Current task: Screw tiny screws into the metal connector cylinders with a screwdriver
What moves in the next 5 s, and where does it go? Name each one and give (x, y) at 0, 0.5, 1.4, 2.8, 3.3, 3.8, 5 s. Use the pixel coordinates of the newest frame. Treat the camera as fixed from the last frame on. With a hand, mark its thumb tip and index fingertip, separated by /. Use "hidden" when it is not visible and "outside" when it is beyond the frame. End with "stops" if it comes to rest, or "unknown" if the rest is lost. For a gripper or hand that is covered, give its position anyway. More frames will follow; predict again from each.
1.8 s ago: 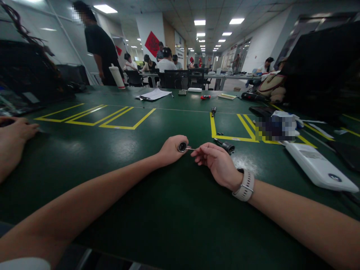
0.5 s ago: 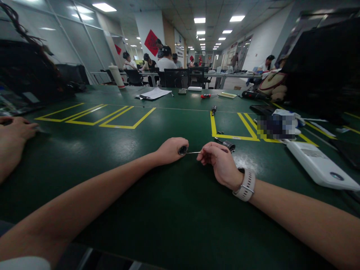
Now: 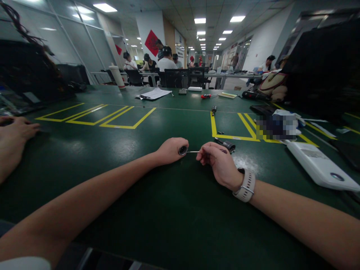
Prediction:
right hand: (203, 147)/(201, 153) (194, 152)/(192, 154) (201, 146)/(196, 150) (199, 148)/(196, 151) (200, 148)/(197, 151) (202, 148)/(199, 151) (196, 152)/(194, 157)

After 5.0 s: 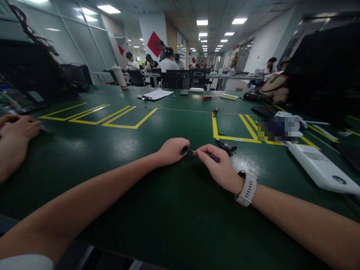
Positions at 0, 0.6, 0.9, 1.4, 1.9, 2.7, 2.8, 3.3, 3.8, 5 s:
metal connector cylinder: (184, 151) (184, 152) (184, 151) (184, 150) (181, 143) (157, 129) (156, 132) (178, 149) (183, 155) (195, 171)
purple-handled screwdriver: (205, 154) (205, 151) (205, 154) (205, 152) (210, 146) (199, 209) (205, 216) (229, 177) (234, 189) (222, 213)
left hand: (186, 151)/(185, 152) (185, 151)/(186, 153) (185, 151)/(186, 154) (185, 150)/(185, 152) (186, 146)/(182, 144) (175, 127)/(169, 133) (175, 133)/(169, 133) (179, 153)/(182, 139) (186, 161)/(189, 147) (202, 173)/(204, 165)
right hand: (198, 152)/(196, 157) (203, 145)/(199, 149) (200, 150)/(197, 154) (202, 147)/(200, 151) (203, 144)/(199, 146) (202, 217)/(185, 213) (210, 226)/(191, 222) (224, 170)/(222, 181) (220, 187)/(219, 199) (213, 210)/(206, 208)

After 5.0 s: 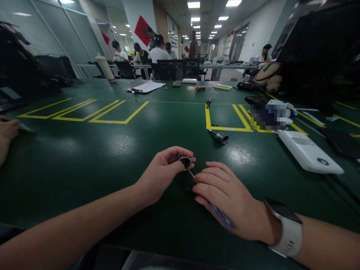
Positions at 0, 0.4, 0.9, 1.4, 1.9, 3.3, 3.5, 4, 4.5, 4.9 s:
metal connector cylinder: (184, 163) (183, 163) (182, 163) (185, 163) (184, 164) (178, 153) (180, 153) (186, 159) (188, 166) (187, 165)
purple-handled screwdriver: (209, 200) (210, 201) (210, 197) (210, 198) (209, 199) (221, 176) (223, 179) (223, 197) (218, 197) (216, 196)
left hand: (191, 164)/(192, 156) (190, 161)/(192, 158) (190, 161)/(192, 157) (190, 163)/(194, 157) (191, 163)/(195, 156) (186, 159)/(183, 145) (188, 159)/(182, 145) (191, 162)/(193, 151) (194, 166)/(197, 157) (192, 164)/(196, 157)
right hand: (200, 199)/(194, 197) (200, 199)/(193, 197) (200, 197)/(193, 193) (200, 193)/(193, 190) (200, 194)/(194, 194) (207, 173)/(207, 187) (208, 174)/(210, 191) (207, 191)/(201, 190) (203, 190)/(197, 186) (204, 192)/(197, 188)

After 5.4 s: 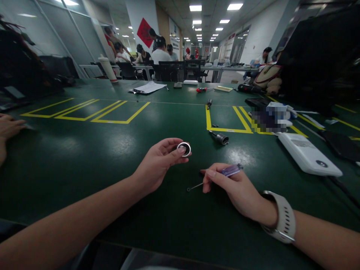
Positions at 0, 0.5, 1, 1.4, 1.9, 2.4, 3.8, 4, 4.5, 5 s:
metal connector cylinder: (183, 149) (188, 154) (193, 164) (190, 167) (189, 165) (177, 135) (172, 135) (172, 136) stops
purple-handled screwdriver: (218, 175) (222, 188) (222, 190) (221, 195) (221, 191) (216, 153) (191, 132) stops
left hand: (187, 150)/(184, 142) (192, 160)/(189, 146) (196, 168)/(198, 156) (193, 166)/(198, 158) (192, 163)/(196, 155) (181, 142)/(184, 133) (176, 135)/(174, 136) (176, 137)/(175, 138) stops
right hand: (205, 171)/(204, 183) (209, 186)/(207, 193) (209, 187)/(201, 184) (206, 190)/(198, 187) (207, 190)/(200, 186) (205, 149)/(201, 153) (190, 128)/(184, 130) stops

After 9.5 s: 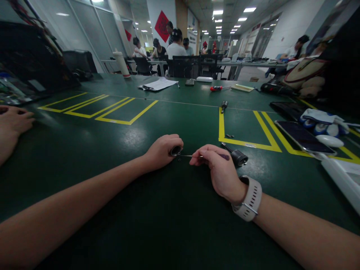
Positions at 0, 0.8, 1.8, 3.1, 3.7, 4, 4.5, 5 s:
metal connector cylinder: (175, 151) (174, 149) (175, 153) (175, 150) (168, 132) (163, 129) (171, 146) (183, 161)
purple-handled screwdriver: (205, 156) (207, 156) (201, 157) (206, 156) (196, 153) (174, 175) (221, 201) (230, 206)
left hand: (178, 150)/(178, 153) (183, 151)/(178, 151) (182, 151)/(179, 154) (175, 149)/(178, 152) (175, 134)/(172, 130) (173, 130)/(168, 123) (179, 152)/(176, 136) (183, 167)/(188, 152)
right hand: (199, 150)/(193, 158) (200, 149)/(193, 156) (192, 153)/(185, 156) (198, 151)/(192, 157) (187, 152)/(182, 148) (173, 181)/(161, 178) (205, 202)/(193, 198) (209, 195)/(207, 220)

